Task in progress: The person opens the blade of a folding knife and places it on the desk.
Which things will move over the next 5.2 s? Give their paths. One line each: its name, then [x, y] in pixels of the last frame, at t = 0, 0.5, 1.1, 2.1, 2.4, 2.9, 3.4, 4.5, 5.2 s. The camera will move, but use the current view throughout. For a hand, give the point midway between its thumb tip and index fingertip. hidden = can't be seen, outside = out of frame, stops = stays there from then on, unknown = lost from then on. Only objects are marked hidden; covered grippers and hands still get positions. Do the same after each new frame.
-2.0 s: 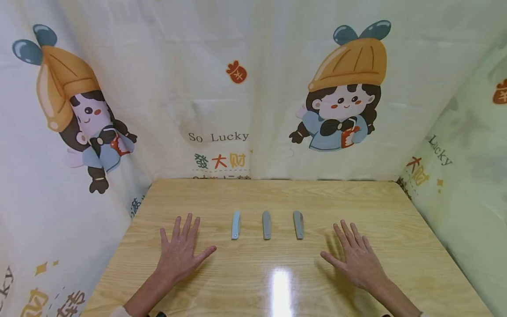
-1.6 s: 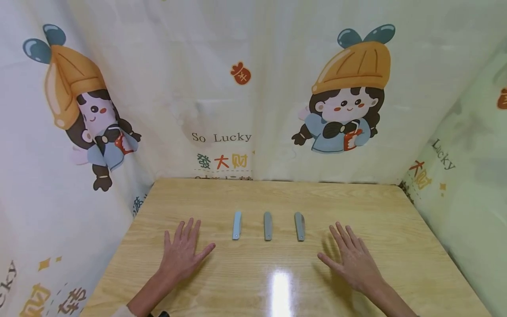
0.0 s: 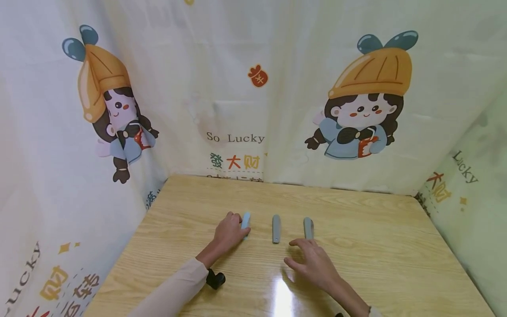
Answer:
light blue folding knife: [246, 224] [246, 223] [246, 224] [261, 235] [265, 237] [269, 242] [269, 245] [269, 246] [267, 250]
left hand: [244, 229] [246, 229] [247, 228] [263, 238] [266, 241] [270, 246] [271, 250] [270, 250] [271, 241]
right hand: [287, 255] [287, 256] [285, 248] [282, 243] [278, 242] [274, 241] [273, 244] stops

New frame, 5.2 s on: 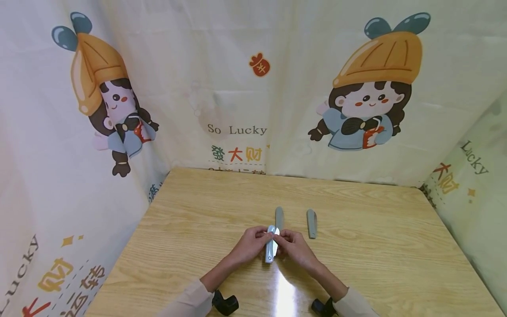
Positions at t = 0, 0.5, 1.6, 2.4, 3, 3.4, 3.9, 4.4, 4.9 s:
light blue folding knife: [270, 244] [268, 244] [269, 244] [267, 243] [272, 244] [278, 253] [280, 255] [277, 254] [275, 252]
left hand: [273, 235] [270, 231] [268, 232] [263, 230] [264, 229] [278, 254] [277, 257] [273, 257] [271, 256]
right hand: [273, 240] [272, 241] [274, 241] [278, 239] [284, 238] [286, 239] [286, 238] [290, 237] [293, 237]

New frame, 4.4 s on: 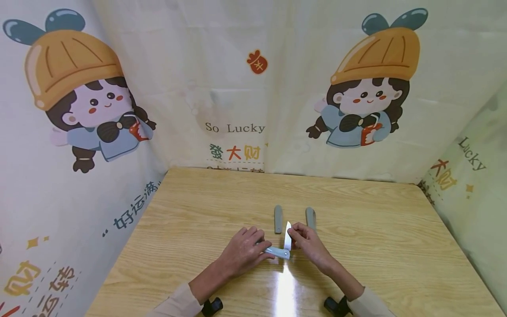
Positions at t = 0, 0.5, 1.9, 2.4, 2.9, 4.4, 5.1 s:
light blue folding knife: [276, 252] [273, 250] [270, 246] [270, 242] [260, 220] [249, 220] [248, 215]
left hand: [272, 255] [269, 254] [265, 252] [263, 251] [255, 231] [247, 224] [240, 216]
right hand: [288, 235] [291, 234] [295, 238] [293, 233] [296, 228] [294, 234] [290, 229]

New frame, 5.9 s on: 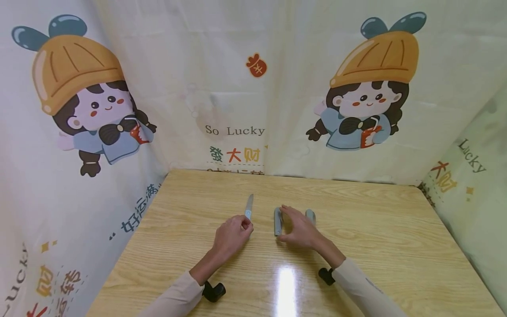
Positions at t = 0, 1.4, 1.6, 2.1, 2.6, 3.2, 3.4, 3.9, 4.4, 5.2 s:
gray-green folding knife: [278, 222] [276, 227] [272, 229] [270, 234] [270, 234] [271, 238] stops
left hand: [250, 228] [262, 226] [264, 227] [270, 229] [270, 230] [272, 233] [272, 235] stops
right hand: [279, 224] [275, 226] [272, 229] [268, 235] [277, 222] [275, 233] stops

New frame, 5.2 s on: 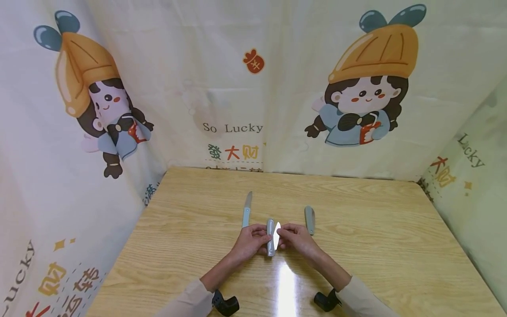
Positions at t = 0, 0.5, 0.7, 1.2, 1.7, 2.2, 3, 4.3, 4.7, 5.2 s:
left hand: [271, 235] [269, 235] [268, 235] [264, 235] [262, 233] [260, 233] [269, 249] [265, 250] stops
right hand: [276, 234] [277, 234] [278, 234] [279, 233] [282, 233] [284, 234] [285, 233] [290, 232] stops

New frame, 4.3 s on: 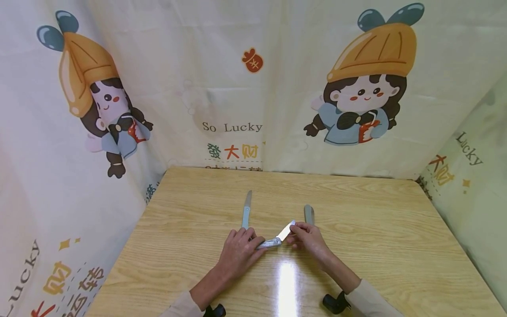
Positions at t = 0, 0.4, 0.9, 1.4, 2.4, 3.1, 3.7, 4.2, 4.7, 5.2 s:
gray-green folding knife: [267, 244] [266, 244] [266, 242] [266, 242] [267, 234] [269, 226] stops
left hand: [265, 248] [264, 248] [263, 247] [263, 248] [268, 232] [269, 228] [269, 224] [266, 214] [268, 227] [269, 234]
right hand: [290, 230] [290, 232] [290, 231] [288, 228] [286, 232] [287, 235] [292, 232] [310, 216] [309, 218] [307, 221]

